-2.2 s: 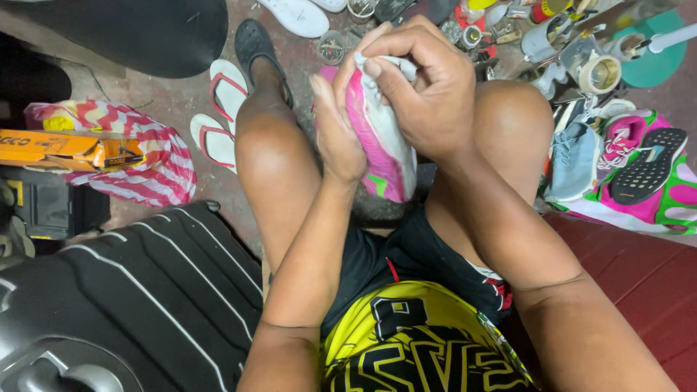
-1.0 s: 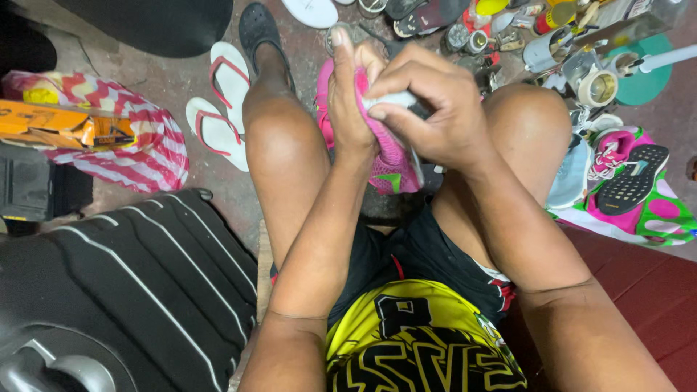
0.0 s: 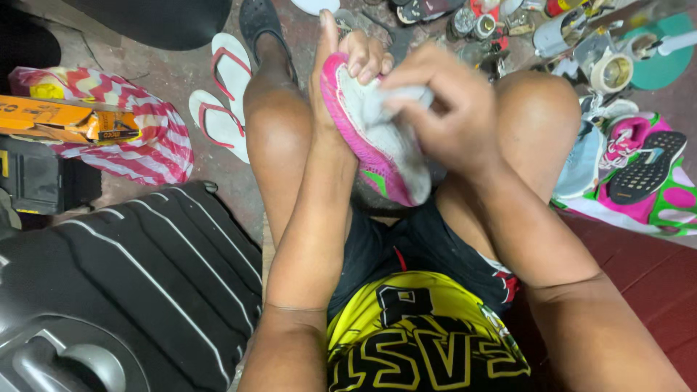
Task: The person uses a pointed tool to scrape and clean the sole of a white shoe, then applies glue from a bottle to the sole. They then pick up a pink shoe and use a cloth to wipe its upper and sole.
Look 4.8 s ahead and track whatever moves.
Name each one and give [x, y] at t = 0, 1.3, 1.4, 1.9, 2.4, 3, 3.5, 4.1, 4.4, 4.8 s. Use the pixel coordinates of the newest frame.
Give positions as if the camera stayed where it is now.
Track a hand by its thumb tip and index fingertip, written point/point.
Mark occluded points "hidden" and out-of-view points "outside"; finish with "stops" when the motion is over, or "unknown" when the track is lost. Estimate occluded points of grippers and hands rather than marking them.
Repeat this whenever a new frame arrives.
pink shoe with white underside: [372, 131] [391, 93] [392, 97] [407, 111] [414, 123] [415, 115] [440, 80] [434, 139] [419, 144] [398, 135]
small white cloth: [392, 101] [452, 63] [443, 65] [453, 149] [431, 89] [462, 58] [452, 102] [483, 76] [431, 106] [446, 173]
left hand: [320, 21]/[349, 77] [335, 88]/[365, 36] [331, 74]/[368, 35] [360, 24]/[400, 26] [380, 51]/[402, 33] [395, 60]/[414, 16] [447, 101]/[446, 56] [447, 97]/[450, 76] [421, 80]/[438, 45] [375, 51]/[406, 43]
right hand: [390, 113]/[391, 103] [425, 56]/[438, 56] [424, 59]/[437, 55] [419, 154]/[439, 135] [407, 85]/[425, 72] [439, 36]/[452, 23] [490, 99]/[485, 89] [480, 97]/[491, 84] [442, 113]/[446, 104] [463, 164]/[466, 154]

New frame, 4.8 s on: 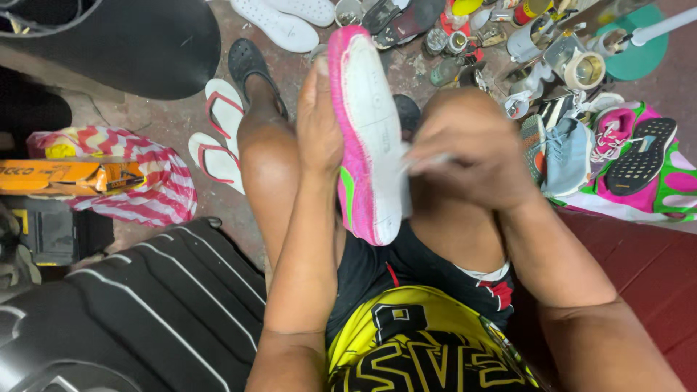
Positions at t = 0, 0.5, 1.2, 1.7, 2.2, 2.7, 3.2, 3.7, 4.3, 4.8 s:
pink shoe with white underside: [365, 136] [305, 120] [356, 105] [383, 97] [373, 121] [368, 150] [372, 156] [374, 150] [373, 142] [365, 149]
small white cloth: [412, 166] [503, 127] hidden hidden hidden hidden hidden hidden hidden hidden
pointed metal tool: hidden hidden hidden [483, 142] [575, 42] [460, 77] [443, 102] [457, 127] [466, 95] [459, 87]
left hand: [325, 61]/[356, 47] [277, 80]/[283, 74] [320, 44]/[345, 35] [351, 38]/[362, 19] [367, 58]/[378, 16] [365, 62]/[392, 58] [377, 71]/[387, 69] [381, 63]/[388, 62] [380, 62]/[387, 59] [340, 68]/[374, 75]
right hand: [427, 154]/[427, 144] [510, 134]/[507, 133] [463, 171]/[474, 167] [483, 143]/[491, 140] [568, 54]/[559, 58] [424, 86]/[430, 79] [423, 99]/[442, 92] [417, 124]/[432, 112] [423, 114]/[435, 103] [441, 100]/[447, 97]

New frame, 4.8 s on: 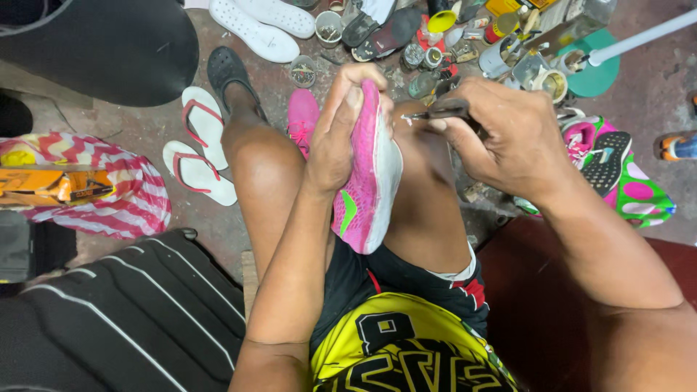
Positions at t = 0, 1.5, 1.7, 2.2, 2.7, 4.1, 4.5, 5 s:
pink shoe with white underside: [368, 167] [367, 171] [365, 171] [364, 170] [367, 167] [371, 164] [361, 154] [367, 150]
pointed metal tool: [463, 110] [432, 126] [425, 143] [429, 118] [436, 111] [423, 156] [428, 141] [434, 118]
left hand: [348, 86]/[379, 95] [352, 72]/[371, 107] [354, 72]/[374, 103] [350, 64]/[373, 96] [354, 68]/[378, 102] [352, 56]/[378, 80] [323, 46]/[360, 74] [366, 29]/[382, 63]
right hand: [445, 122]/[452, 119] [384, 151]/[398, 133] [383, 152]/[398, 137] [389, 149]/[408, 137] [393, 125]/[420, 119] [394, 164]/[406, 150] [398, 155]/[420, 145] [399, 135]/[420, 127]

